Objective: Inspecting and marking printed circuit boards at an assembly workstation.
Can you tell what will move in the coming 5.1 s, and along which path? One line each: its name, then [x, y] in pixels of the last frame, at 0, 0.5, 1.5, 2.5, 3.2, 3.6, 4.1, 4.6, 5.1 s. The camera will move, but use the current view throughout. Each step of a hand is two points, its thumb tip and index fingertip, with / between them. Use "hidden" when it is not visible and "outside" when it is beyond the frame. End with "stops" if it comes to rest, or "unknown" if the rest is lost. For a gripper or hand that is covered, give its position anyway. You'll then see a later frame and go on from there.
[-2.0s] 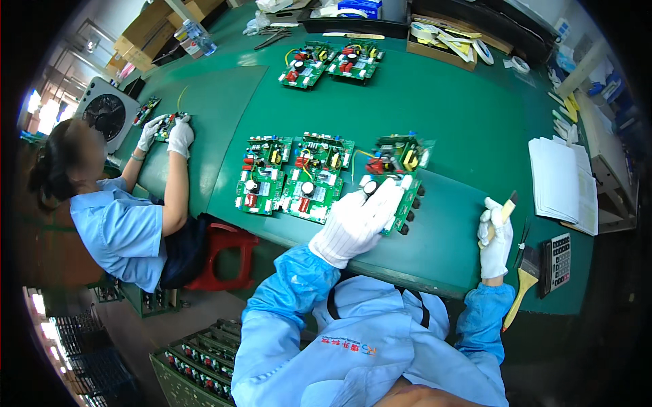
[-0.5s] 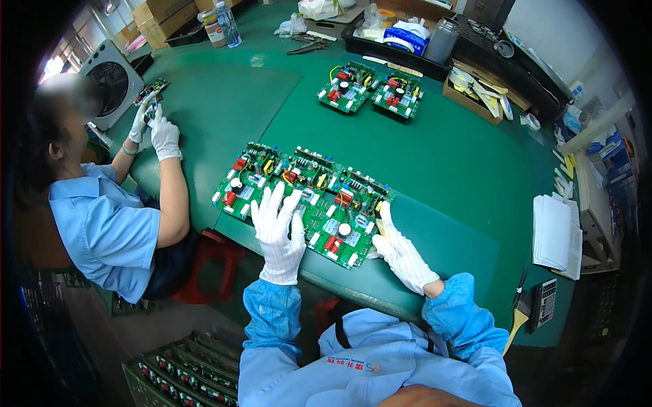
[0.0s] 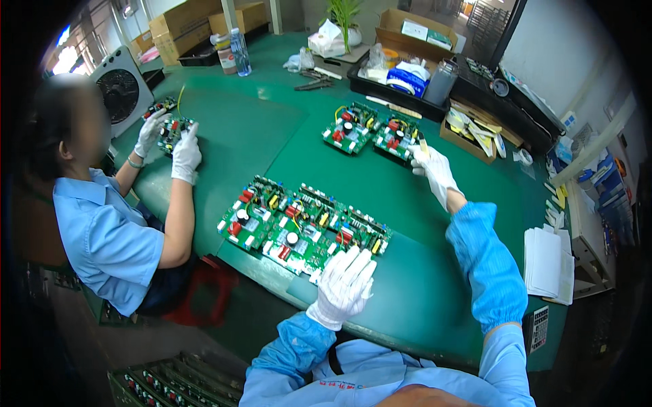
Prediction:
green circuit board with yellow wire: [398, 137] [402, 157] [458, 283] [456, 279] [452, 278] [451, 281] [450, 280] [461, 281] [460, 278]
small wooden-handled brush: [424, 149] [417, 138] [482, 280] [464, 287] [468, 286] [465, 284] [472, 287] [485, 293] [484, 298]
left hand: [365, 278]/[372, 263] [354, 275]/[364, 260] [459, 283]/[470, 262] [451, 280]/[459, 281] [456, 275]/[459, 274] [455, 270]/[456, 268] [451, 262]/[450, 257] [463, 284]/[469, 278] [463, 296]/[457, 300]
right hand: [416, 150]/[411, 150] [407, 144]/[403, 150] [479, 278]/[481, 265] [461, 288]/[468, 278] [464, 289]/[473, 274] [459, 286]/[471, 275] [467, 285]/[474, 270] [469, 294]/[475, 279] [477, 293]/[469, 286]

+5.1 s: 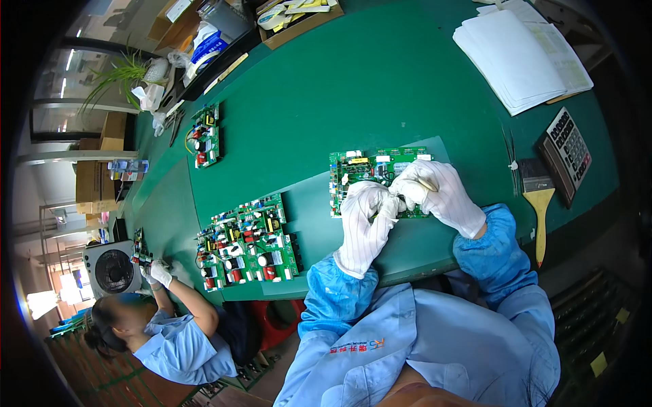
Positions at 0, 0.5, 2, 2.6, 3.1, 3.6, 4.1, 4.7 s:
green circuit board with yellow wire: [379, 180] [379, 183] [393, 173] stops
small wooden-handled brush: [427, 184] [432, 172] [464, 127] stops
left hand: [394, 201]/[392, 208] [372, 195]/[383, 200] [327, 176]/[344, 164] [325, 177]/[343, 165] [324, 178]/[342, 167] stops
right hand: [404, 190]/[396, 182] [410, 171]/[398, 182] [446, 126]/[431, 124] stops

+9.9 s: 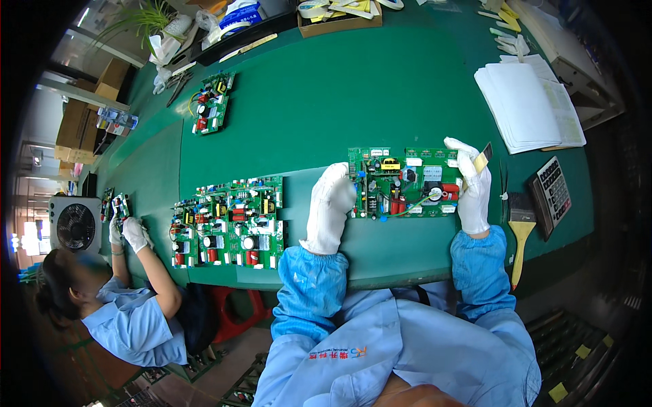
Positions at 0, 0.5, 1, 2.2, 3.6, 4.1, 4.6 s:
left hand: [333, 172]/[347, 165] [336, 172]/[352, 167] [335, 171]/[353, 166] [340, 171]/[355, 178] [335, 167]/[353, 165] stops

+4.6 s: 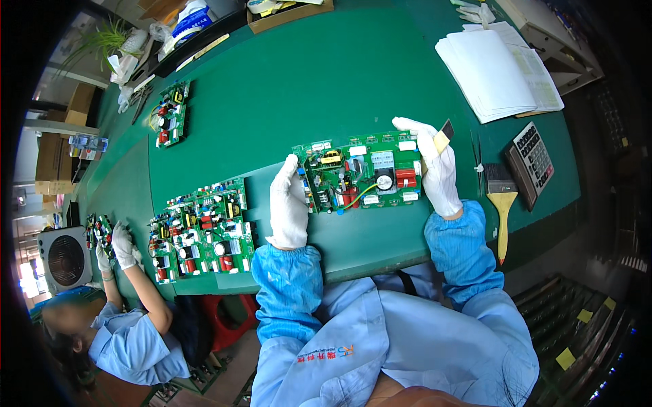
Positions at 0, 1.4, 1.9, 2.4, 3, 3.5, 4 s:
green circuit board with yellow wire: [360, 173] [357, 175] [356, 176] [356, 176] [356, 177] [345, 183] [336, 187]
small wooden-handled brush: [441, 141] [438, 137] [438, 136] [426, 133] [421, 145] [476, 126] [483, 92]
left hand: [288, 159]/[307, 153] [286, 158]/[304, 149] [286, 157]/[305, 148] [303, 159]/[316, 152] [298, 158]/[300, 163] [309, 159]/[308, 166] [310, 155]/[309, 169]
right hand: [427, 131]/[399, 125] [426, 129]/[398, 120] [422, 129]/[398, 120] [411, 130]/[396, 128] [422, 140]/[419, 122] [480, 132]/[485, 130] [464, 105]/[461, 93]

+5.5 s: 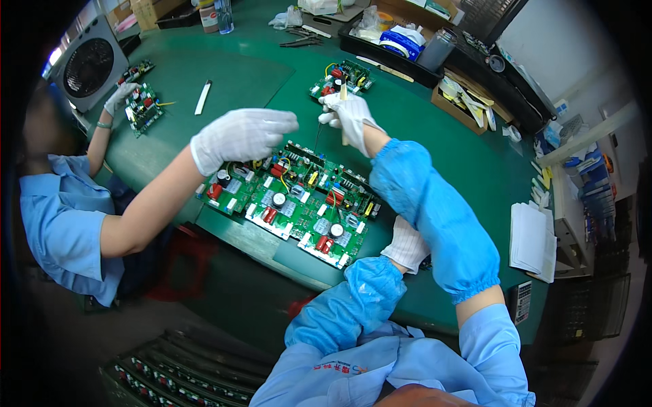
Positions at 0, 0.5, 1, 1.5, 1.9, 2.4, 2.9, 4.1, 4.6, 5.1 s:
small wooden-handled brush: [344, 112] [336, 126] [343, 116] [501, 227] [479, 241] stops
left hand: [442, 229]/[439, 209] [420, 224]/[420, 203] [412, 208]/[409, 202] [417, 200]/[408, 193] [415, 200]/[413, 198] [421, 200]/[428, 218] [428, 198]/[433, 217] [421, 199]/[427, 216] stops
right hand: [325, 98]/[322, 102] [330, 94]/[324, 95] [338, 81]/[323, 83] [498, 220]/[491, 214] [482, 232]/[461, 227] [479, 238]/[462, 227] [479, 235]/[461, 226] stops

